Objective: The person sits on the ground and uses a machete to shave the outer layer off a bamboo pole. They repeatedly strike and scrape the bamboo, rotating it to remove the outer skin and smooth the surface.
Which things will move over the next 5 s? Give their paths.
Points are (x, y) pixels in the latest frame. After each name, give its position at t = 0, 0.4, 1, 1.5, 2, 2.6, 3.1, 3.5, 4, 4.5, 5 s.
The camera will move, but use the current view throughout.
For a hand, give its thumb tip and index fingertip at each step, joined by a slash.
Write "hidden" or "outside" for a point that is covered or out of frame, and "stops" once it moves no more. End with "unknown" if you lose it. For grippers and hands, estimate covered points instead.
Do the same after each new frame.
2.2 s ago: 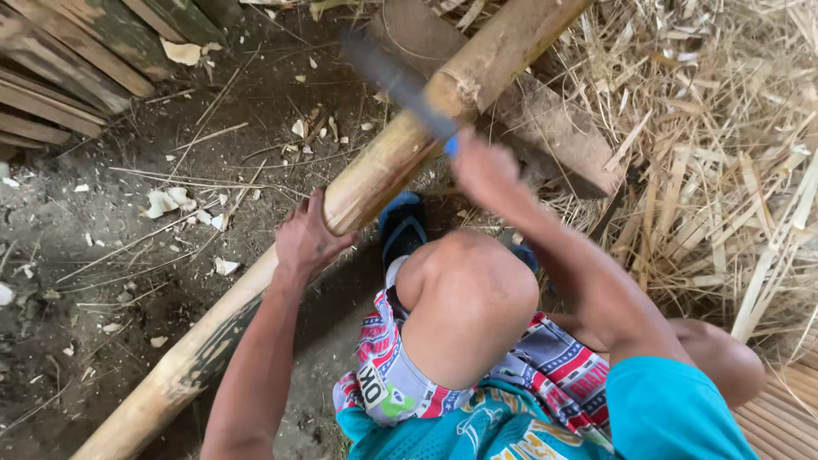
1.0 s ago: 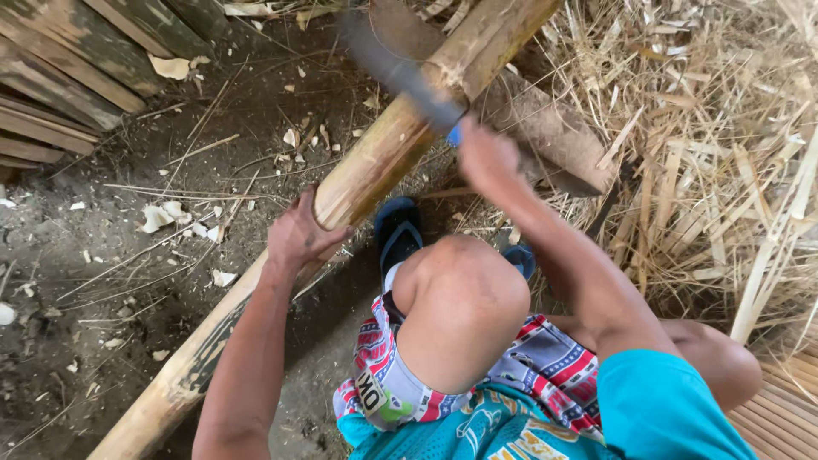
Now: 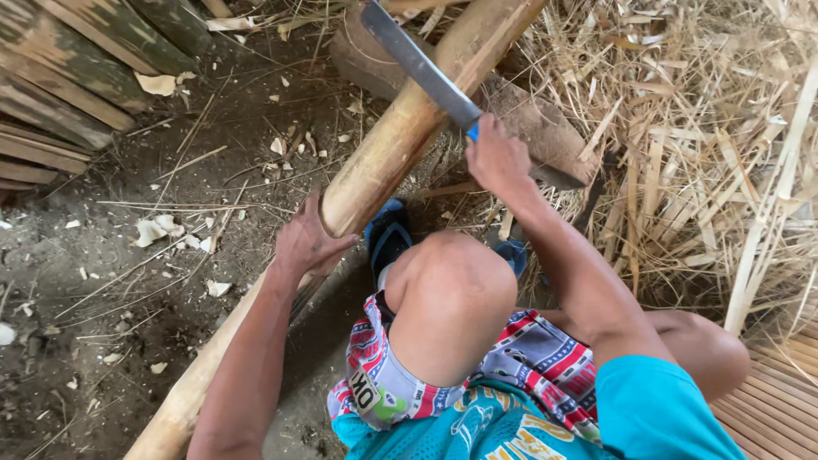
long bamboo pole: (335, 224) (338, 225) (339, 219) (338, 222) (338, 223) (332, 230) (334, 231) (333, 229) (329, 240) stops
machete with blue handle: (438, 87) (431, 92) (443, 70) (416, 90) (381, 162) (429, 91) (441, 84) (478, 63) (477, 92) (434, 104) (441, 106)
left hand: (357, 240)/(312, 191) (361, 239)/(323, 185) (364, 237)/(323, 185) (365, 240)/(324, 186) (365, 240)/(323, 189) (366, 244)/(325, 191) (369, 242)/(327, 193) (367, 243)/(326, 191) (375, 241)/(337, 179) stops
right hand: (471, 143)/(488, 125) (470, 143)/(474, 133) (491, 126)/(492, 113) (467, 140)/(465, 130) (454, 173)/(450, 164) (481, 133)/(481, 136) (486, 126)/(486, 113) (521, 107)/(513, 129) (499, 153)/(511, 137) (481, 159)/(480, 136) (485, 147)/(486, 145)

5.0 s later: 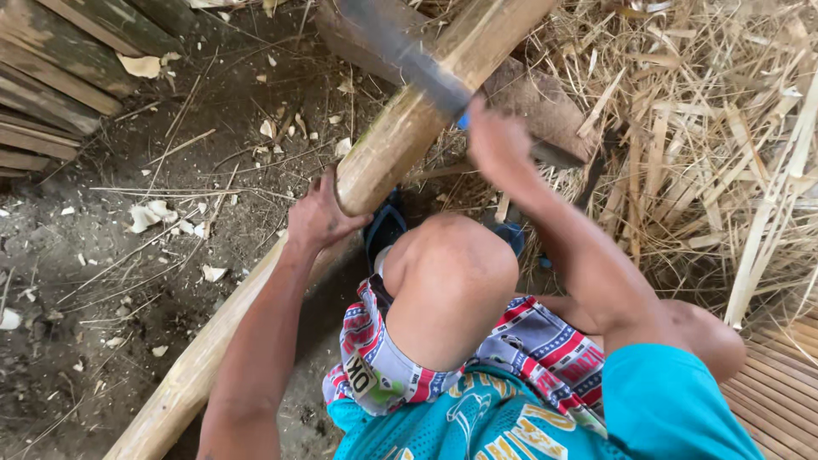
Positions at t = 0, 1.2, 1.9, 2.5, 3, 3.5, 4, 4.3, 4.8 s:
long bamboo pole: (327, 224) (335, 224) (342, 213) (336, 217) (348, 212) (379, 191) (352, 185) (343, 191) (338, 198)
machete with blue handle: (432, 79) (506, 35) (390, 153) (436, 74) (465, 58) (480, 63) (434, 60) (442, 61) (441, 50)
left hand: (371, 220)/(330, 164) (368, 218)/(328, 161) (379, 222)/(336, 166) (381, 224)/(340, 172) (383, 224)/(342, 172) (375, 229)/(341, 164) (382, 209)/(340, 142) (378, 207)/(335, 149) (379, 206)/(334, 148)
right hand: (479, 121)/(480, 119) (512, 100)/(533, 59) (464, 159)/(461, 150) (498, 112)/(500, 116) (514, 102)/(516, 84) (490, 129)/(516, 122) (457, 129)/(479, 108) (465, 122)/(487, 103) (479, 111)/(488, 98)

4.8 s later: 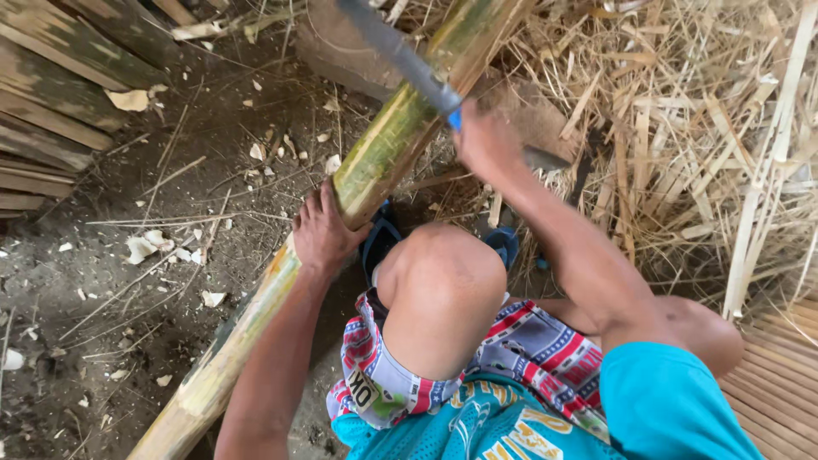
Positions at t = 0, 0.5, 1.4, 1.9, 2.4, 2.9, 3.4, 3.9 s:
long bamboo pole: (331, 225) (326, 227) (324, 226) (321, 227) (328, 226) (341, 232) (338, 236) (343, 240)
machete with blue handle: (421, 77) (408, 89) (417, 91) (402, 139) (532, 69) (424, 107) (389, 151) (387, 153)
left hand: (372, 230)/(324, 177) (368, 228)/(323, 175) (365, 225)/(320, 173) (364, 227)/(318, 172) (364, 231)/(319, 176) (370, 234)/(328, 190) (374, 241)/(332, 189) (379, 241)/(333, 195)
right hand: (462, 131)/(470, 119) (468, 140)/(465, 122) (471, 140)/(473, 130) (468, 140)/(471, 146) (513, 125)/(527, 119) (465, 159)/(472, 145) (459, 158)/(461, 152) (454, 177)/(453, 166)

